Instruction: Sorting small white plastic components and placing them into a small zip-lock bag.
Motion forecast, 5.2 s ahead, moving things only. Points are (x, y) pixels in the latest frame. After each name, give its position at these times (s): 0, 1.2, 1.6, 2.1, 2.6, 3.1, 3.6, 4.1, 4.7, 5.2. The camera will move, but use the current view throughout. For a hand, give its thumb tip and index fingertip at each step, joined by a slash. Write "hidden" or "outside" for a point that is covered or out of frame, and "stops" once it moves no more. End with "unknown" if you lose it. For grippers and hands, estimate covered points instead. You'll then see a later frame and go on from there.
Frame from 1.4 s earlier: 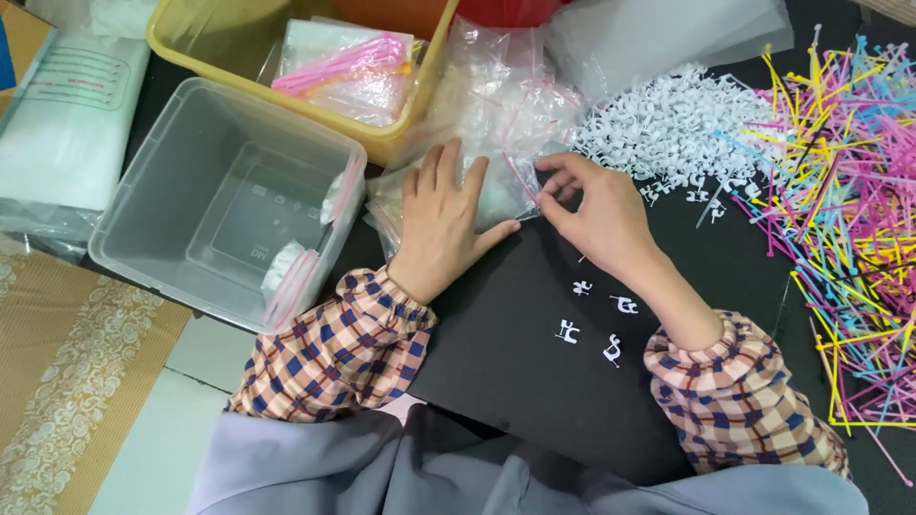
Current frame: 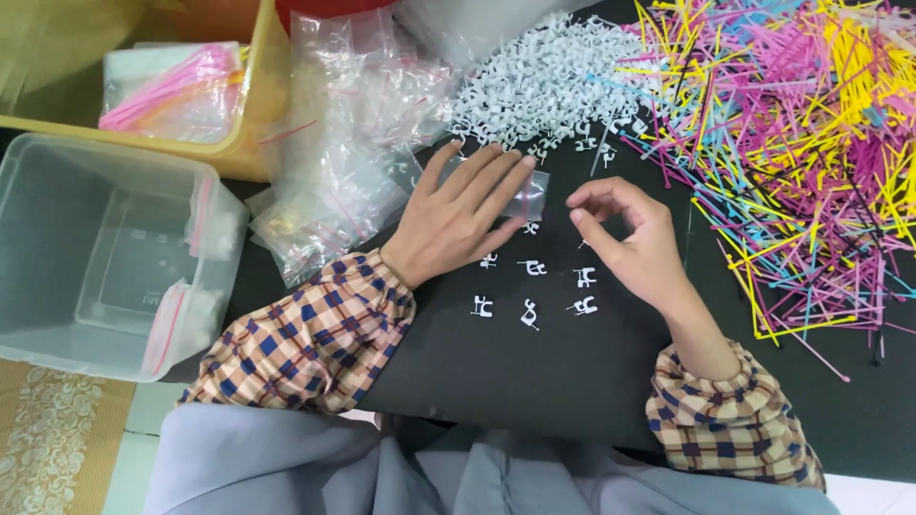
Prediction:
small clear zip-lock bag: (501, 189) (499, 186) (497, 188) (493, 185) (492, 185) (494, 185) (493, 212) (498, 217) (501, 212) (467, 206)
white plastic cable clip: (531, 227) (531, 227) (531, 227) (531, 227) (531, 227) (531, 227) (531, 227) (539, 233) (502, 246) (468, 259)
white plastic cable clip: (584, 306) (584, 306) (584, 306) (581, 307) (572, 271) (577, 267) (577, 267) (577, 267) (577, 267) hidden
white plastic cable clip: (584, 278) (584, 278) (581, 278) (580, 245) (580, 245) (581, 239) (581, 229) stops
left hand: (525, 213)/(533, 160) (509, 211)/(508, 151) (508, 212)/(507, 151) (503, 208)/(502, 150) (504, 209)/(502, 149) (505, 210)/(502, 150) (515, 233)/(513, 173) (516, 242)/(513, 180) (516, 239)/(517, 181) (452, 159)/(511, 174)
right hand: (575, 213)/(571, 201) (623, 183)/(635, 175) (583, 282)/(585, 253) (585, 305)/(590, 265) (580, 275)/(577, 265) (591, 244)/(580, 233) (563, 232)/(552, 209) (548, 239)/(541, 234) (588, 231)/(575, 216) (545, 263)/(533, 257)

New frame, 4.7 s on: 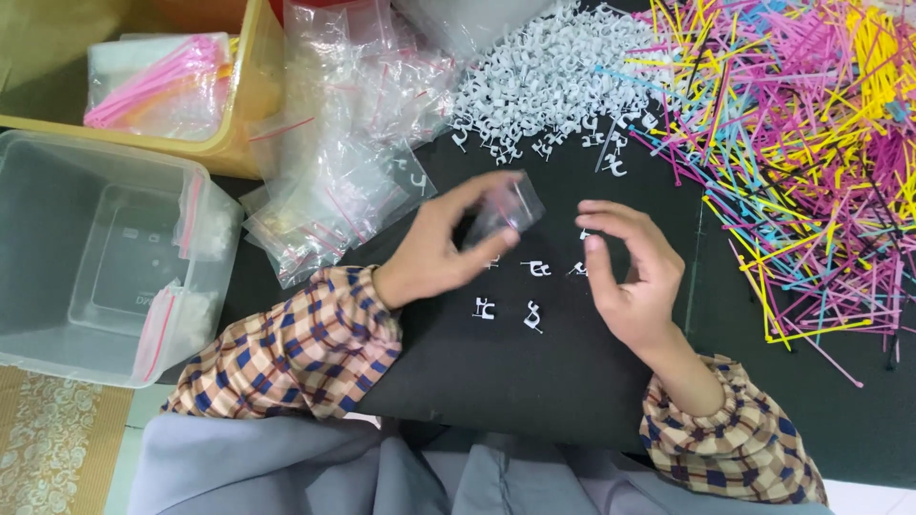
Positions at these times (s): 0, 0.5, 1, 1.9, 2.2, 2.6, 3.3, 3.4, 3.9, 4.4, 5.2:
small clear zip-lock bag: (501, 212) (466, 205) (483, 282) (476, 237) (487, 294) (485, 258) (469, 230) (474, 240) (488, 306) (487, 256) (457, 208)
white plastic cable clip: (502, 247) (466, 261) hidden hidden hidden hidden hidden hidden hidden hidden hidden
white plastic cable clip: (578, 267) hidden hidden (579, 259) (563, 257) hidden hidden hidden hidden hidden hidden
white plastic cable clip: (534, 316) (534, 316) (534, 316) (534, 316) (534, 316) (534, 316) (550, 290) (558, 267) (535, 273) (516, 229) (477, 175)
white plastic cable clip: (484, 309) (484, 309) (484, 309) (484, 309) (484, 309) (484, 309) (484, 309) (484, 309) (484, 309) (484, 309) (502, 257)
left hand: (516, 240)/(518, 179) (450, 157)/(512, 171) (501, 256)/(545, 265) (470, 202)/(526, 214) (506, 273)/(545, 283) (490, 231)/(540, 234) (454, 197)/(513, 201) (464, 210)/(520, 215) (505, 290)/(544, 294) (474, 230)/(529, 231) (424, 182)/(495, 178)
right hand: (592, 232)/(579, 217) (547, 263)/(534, 258) (543, 265)/(542, 257) (572, 262)/(572, 252) (566, 262)/(571, 248) (560, 262)/(557, 248) (544, 299)/(541, 293) (556, 275)/(551, 267) (542, 288)/(538, 275) (602, 256)/(587, 233) (489, 314)/(478, 302)

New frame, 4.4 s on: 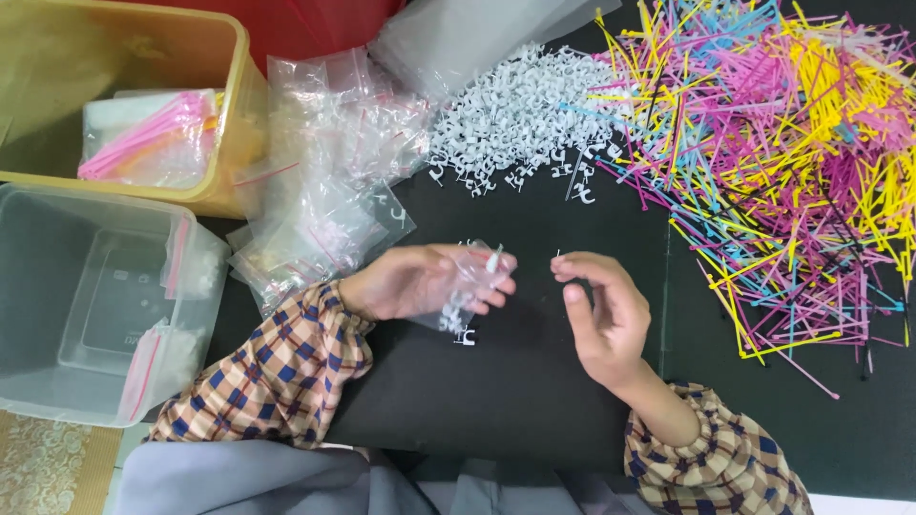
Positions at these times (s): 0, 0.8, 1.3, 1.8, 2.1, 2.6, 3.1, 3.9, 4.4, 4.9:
small clear zip-lock bag: (467, 288) (436, 243) (442, 283) (447, 287) (440, 255) (442, 246) (450, 297) (427, 234) (447, 266) (446, 291)
white plastic cable clip: (492, 262) (453, 212) hidden hidden hidden hidden hidden hidden hidden hidden
white plastic cable clip: (465, 338) (481, 288) (491, 256) (469, 271) hidden hidden hidden hidden hidden hidden
white plastic cable clip: (468, 290) (468, 290) (468, 290) (468, 290) (468, 290) (468, 290) (466, 290) (464, 289) (506, 254) (477, 276)
white plastic cable clip: (469, 245) (469, 245) (469, 245) (469, 245) (476, 249) (488, 258) (502, 267) hidden hidden hidden
left hand: (452, 264)/(506, 263) (403, 221)/(472, 213) (449, 263)/(495, 265) (451, 267)/(500, 265) (414, 229)/(486, 227) (408, 214)/(477, 214) (462, 274)/(503, 290) (398, 195)/(467, 197) (436, 230)/(494, 246) (465, 273)/(503, 273)
right hand: (573, 285)/(559, 264) (473, 343)/(462, 332) (493, 253)/(497, 240) (496, 277)/(494, 258) (493, 249)/(480, 216) (488, 262)/(476, 261) (504, 269)/(510, 263) (461, 304)/(447, 295) (508, 258)/(510, 250) (500, 289)/(492, 278)

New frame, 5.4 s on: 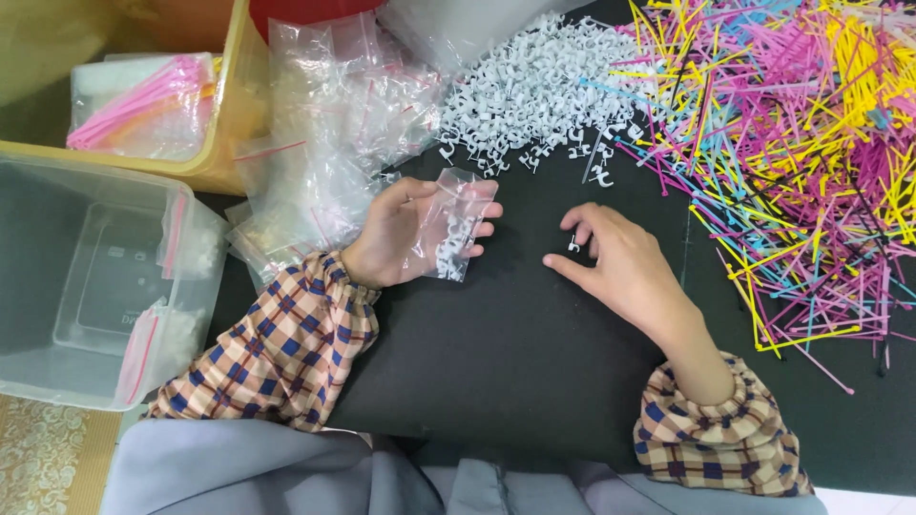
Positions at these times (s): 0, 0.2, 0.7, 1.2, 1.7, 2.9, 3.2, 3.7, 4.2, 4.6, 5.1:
small clear zip-lock bag: (449, 225) (451, 225) (470, 279) (486, 239) (521, 212) (508, 227) (512, 230) (520, 245) (516, 238) (506, 242) (509, 243)
white plastic cable clip: (574, 245) (556, 253) (510, 252) hidden hidden hidden hidden hidden hidden hidden hidden
left hand: (433, 187)/(495, 192) (436, 190)/(495, 195) (492, 265)/(524, 246) (471, 227)/(511, 198) (494, 241)/(504, 223) (503, 251)/(506, 243) (504, 251)/(507, 251) (510, 269)/(506, 269) (508, 258)/(503, 260) (503, 251)/(506, 251) (503, 236)/(512, 246)
right hand: (553, 261)/(566, 228) (554, 260)/(549, 243) (516, 256)/(517, 241) (503, 263)/(512, 212) (533, 236)/(533, 225) (509, 262)/(511, 262) (510, 256)/(516, 264) (519, 263)/(530, 275) (521, 252)/(519, 274) (508, 261)/(513, 268) (511, 261)/(521, 270)

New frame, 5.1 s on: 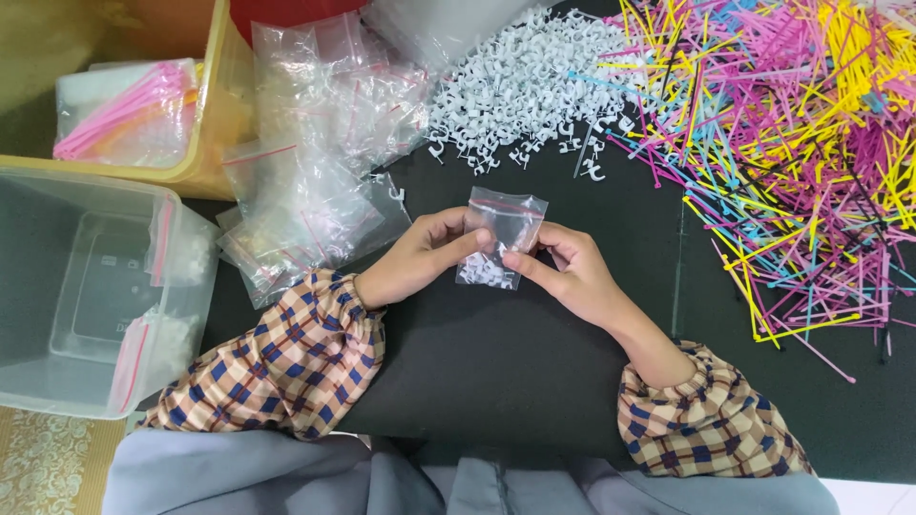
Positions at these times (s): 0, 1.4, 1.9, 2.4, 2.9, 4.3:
small clear zip-lock bag: (499, 239) (539, 210) (539, 220) (511, 248) (502, 274) (497, 283)
left hand: (493, 232)/(503, 242) (496, 265)/(499, 243) (494, 265)/(498, 253) (493, 266)/(497, 262) (493, 254)/(494, 263) (488, 244)/(486, 256)
right hand: (502, 257)/(512, 266) (528, 250)/(525, 227) (525, 258)/(518, 237) (515, 248)/(507, 236) (528, 240)/(509, 271) (519, 246)/(504, 277)

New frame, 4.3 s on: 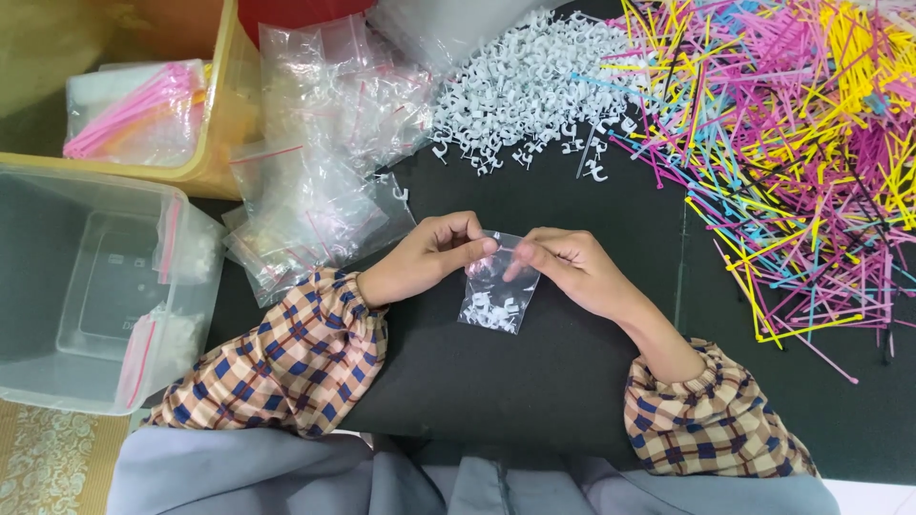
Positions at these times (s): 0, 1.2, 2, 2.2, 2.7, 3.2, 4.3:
small clear zip-lock bag: (499, 282) (499, 306) (505, 270) (503, 269) (351, 302) outside (156, 270)
left hand: (490, 243)/(488, 255) (502, 267)/(495, 272) (491, 232)/(482, 252) (490, 244)/(479, 262) (326, 335)/(312, 328) outside (138, 304)/(151, 255)
right hand: (521, 245)/(507, 276) (507, 269)/(507, 280) (532, 238)/(543, 260) (531, 245)/(530, 257) (393, 281)/(388, 275) (16, 283)/outside (118, 224)/(98, 226)

